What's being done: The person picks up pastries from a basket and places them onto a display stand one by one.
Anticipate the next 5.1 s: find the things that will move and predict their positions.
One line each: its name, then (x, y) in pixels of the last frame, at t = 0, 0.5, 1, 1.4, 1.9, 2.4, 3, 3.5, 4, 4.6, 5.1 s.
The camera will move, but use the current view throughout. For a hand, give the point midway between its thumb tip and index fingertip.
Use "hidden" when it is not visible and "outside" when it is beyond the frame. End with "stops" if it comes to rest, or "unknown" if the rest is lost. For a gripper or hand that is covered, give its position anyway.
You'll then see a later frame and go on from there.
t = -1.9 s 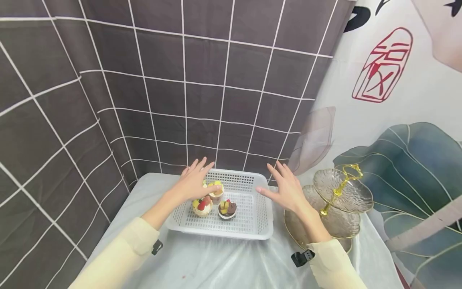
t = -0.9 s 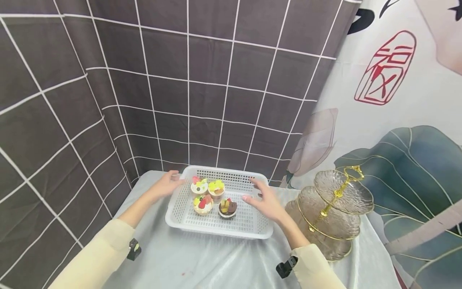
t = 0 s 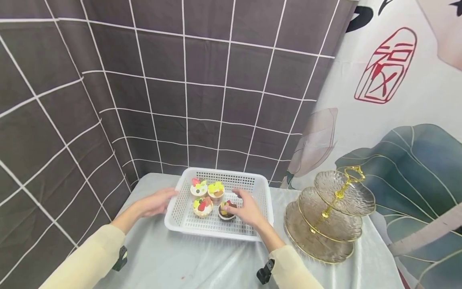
chocolate cupcake with fruit topping: (226, 210) (228, 210) (227, 210) (227, 211) (231, 206) (249, 203) (270, 202) (300, 192) (321, 182) (332, 182) (334, 183)
right hand: (230, 200) (229, 209) (227, 212) (227, 216) (229, 208) (248, 203) (272, 204) (303, 193) (325, 182) (337, 181) (340, 182)

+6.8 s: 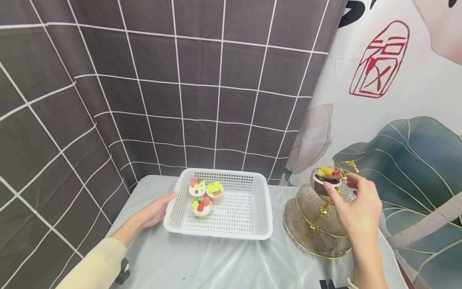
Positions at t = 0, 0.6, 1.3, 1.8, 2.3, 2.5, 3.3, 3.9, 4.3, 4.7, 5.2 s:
right hand: (343, 181) (328, 177) (278, 179) (245, 178) (223, 182) (217, 184) (207, 195) (202, 178) (210, 178) (209, 191) (204, 203)

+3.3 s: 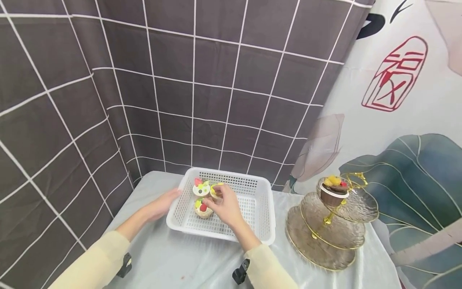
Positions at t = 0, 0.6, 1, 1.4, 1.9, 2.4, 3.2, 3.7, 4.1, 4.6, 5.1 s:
cream tart with strawberry topping: (203, 209) (203, 209) (203, 209) (203, 209) (203, 209) (203, 209) (202, 212) (202, 214) (213, 206) (233, 207) (249, 203)
right hand: (211, 196) (208, 178) (215, 179) (213, 192) (207, 204) (203, 207) (204, 216) (203, 216) (215, 208) (234, 206) (251, 204)

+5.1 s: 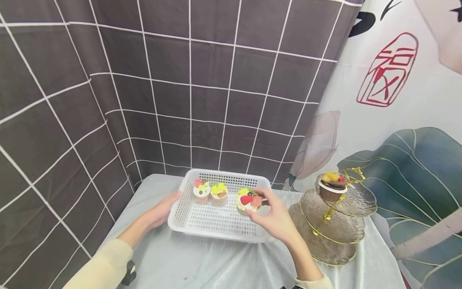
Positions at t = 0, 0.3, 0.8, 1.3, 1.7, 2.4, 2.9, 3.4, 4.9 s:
cream tart with strawberry topping: (249, 201) (259, 198) (290, 194) (322, 190) (334, 189) (348, 192) (353, 190) (352, 185) (341, 170)
right hand: (251, 203) (263, 199) (295, 197) (327, 193) (341, 192) (358, 194) (363, 191) (362, 186) (351, 170)

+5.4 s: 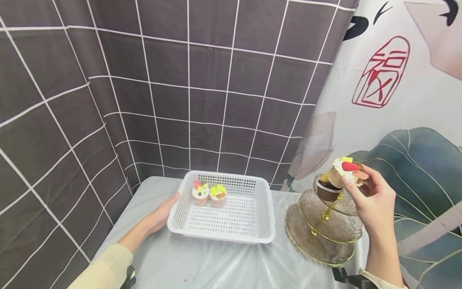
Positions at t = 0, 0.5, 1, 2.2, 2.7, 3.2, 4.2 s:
cream tart with strawberry topping: (344, 173) (364, 177) (373, 188) (355, 199) stops
right hand: (355, 173) (376, 177) (383, 189) (365, 200) (365, 202) (364, 200) (306, 183)

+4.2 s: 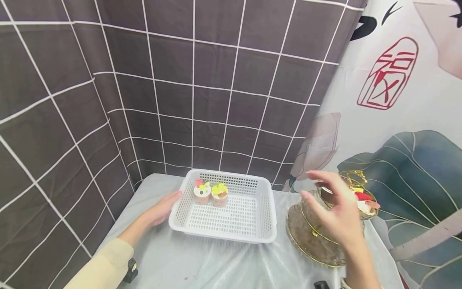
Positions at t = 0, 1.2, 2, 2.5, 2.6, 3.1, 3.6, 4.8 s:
cupcake with yellow fruit topping: (219, 193) (219, 193) (219, 193) (218, 195) (218, 196) (216, 199) (226, 188) (297, 209)
right hand: (310, 185) (231, 177) (224, 189) (221, 195) (221, 196) (219, 200) (229, 188) (302, 212)

